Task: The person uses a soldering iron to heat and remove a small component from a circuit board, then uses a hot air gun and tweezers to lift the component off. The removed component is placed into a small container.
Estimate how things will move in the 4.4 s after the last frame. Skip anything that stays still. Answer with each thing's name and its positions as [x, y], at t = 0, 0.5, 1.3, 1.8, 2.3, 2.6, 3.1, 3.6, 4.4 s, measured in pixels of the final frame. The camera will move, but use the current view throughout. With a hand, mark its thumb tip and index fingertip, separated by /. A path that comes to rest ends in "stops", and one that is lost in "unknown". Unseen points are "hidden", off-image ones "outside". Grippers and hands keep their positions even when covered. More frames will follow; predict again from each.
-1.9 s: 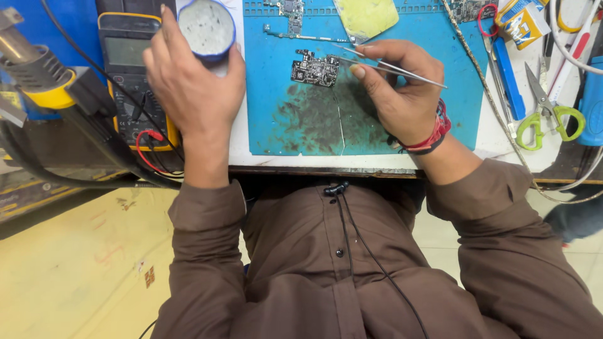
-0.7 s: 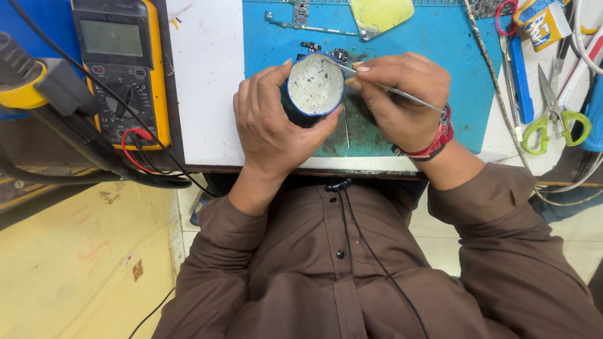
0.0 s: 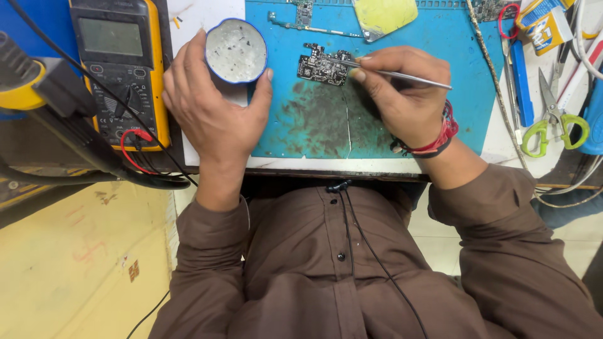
small blue round container: [236, 53] [225, 37] stops
left hand: [266, 76]/[201, 36] [283, 82]/[254, 55] [303, 101]/[294, 96] stops

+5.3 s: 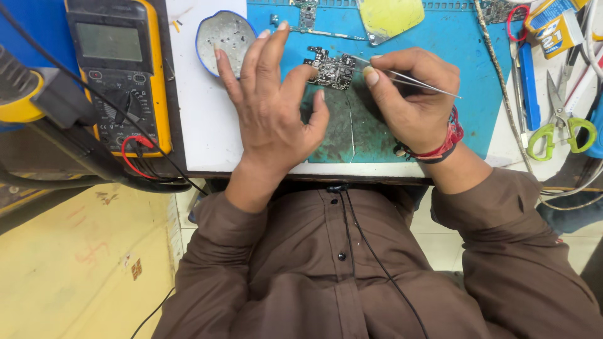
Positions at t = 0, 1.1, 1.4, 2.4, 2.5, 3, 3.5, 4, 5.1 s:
metal tweezers: [405, 78] [398, 80] [397, 80] [402, 79] [401, 78] [418, 69] [401, 91] [393, 96] [393, 97]
right hand: [371, 70]/[378, 67] [364, 73]/[372, 70] [365, 74]/[372, 70] [367, 71]/[375, 70] [369, 71]/[375, 70] [381, 62]/[391, 53] [376, 86]/[380, 75] [366, 90]/[369, 80] [367, 90]/[370, 81]

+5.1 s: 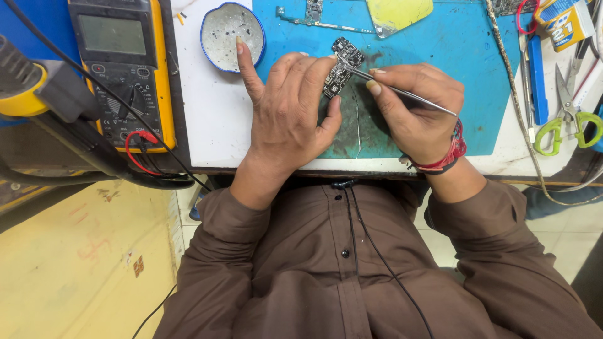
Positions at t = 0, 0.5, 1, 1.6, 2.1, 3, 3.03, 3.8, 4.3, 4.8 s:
small blue round container: [233, 38] [233, 38] [233, 38] [233, 38] [233, 38] [309, 78] [310, 78] [316, 82] stops
metal tweezers: [399, 91] [399, 93] [399, 93] [375, 73] [400, 78] [385, 98] [384, 96] [392, 91] [388, 88] [394, 86]
small black circuit board: [342, 67] [341, 68] [339, 69] [339, 77] [352, 85] stops
left hand: [333, 98]/[330, 56] [337, 98]/[328, 56] [310, 89]/[311, 75] [312, 92]/[312, 75] [270, 72]/[209, 27] [329, 96]/[279, 52] [329, 96]/[280, 52] [337, 101]/[286, 56] stops
right hand: [373, 85]/[376, 75] [372, 86]/[376, 78] [372, 86]/[376, 78] [358, 76]/[355, 62] [388, 64]/[384, 39] [363, 97]/[373, 82] [363, 97]/[372, 83] [369, 91]/[377, 75] [363, 90]/[372, 75] [369, 88]/[377, 72]

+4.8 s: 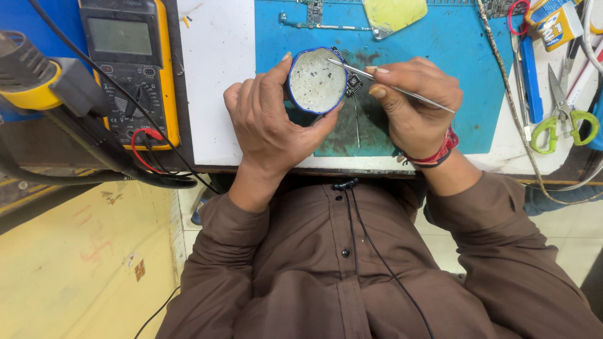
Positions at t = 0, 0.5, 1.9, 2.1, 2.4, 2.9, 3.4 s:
small blue round container: [317, 83] [316, 83] [316, 84] [285, 71] [239, 51] stops
metal tweezers: [391, 86] [388, 85] [390, 83] [402, 76] [401, 82] [403, 93] [394, 100]
small black circuit board: [351, 80] [351, 80] [351, 80] [351, 80] [351, 80] [333, 72] [333, 68]
left hand: [337, 101]/[288, 59] [337, 101]/[287, 58] [335, 102]/[287, 59] [313, 89]/[255, 47] [276, 73]/[212, 37] [344, 109]/[318, 55] [346, 108]/[321, 53]
right hand: [367, 88]/[374, 73] [367, 88]/[373, 72] [369, 86]/[375, 71] [379, 76]/[386, 63] [375, 76]/[384, 72] [376, 85]/[386, 81] [365, 94]/[376, 87]

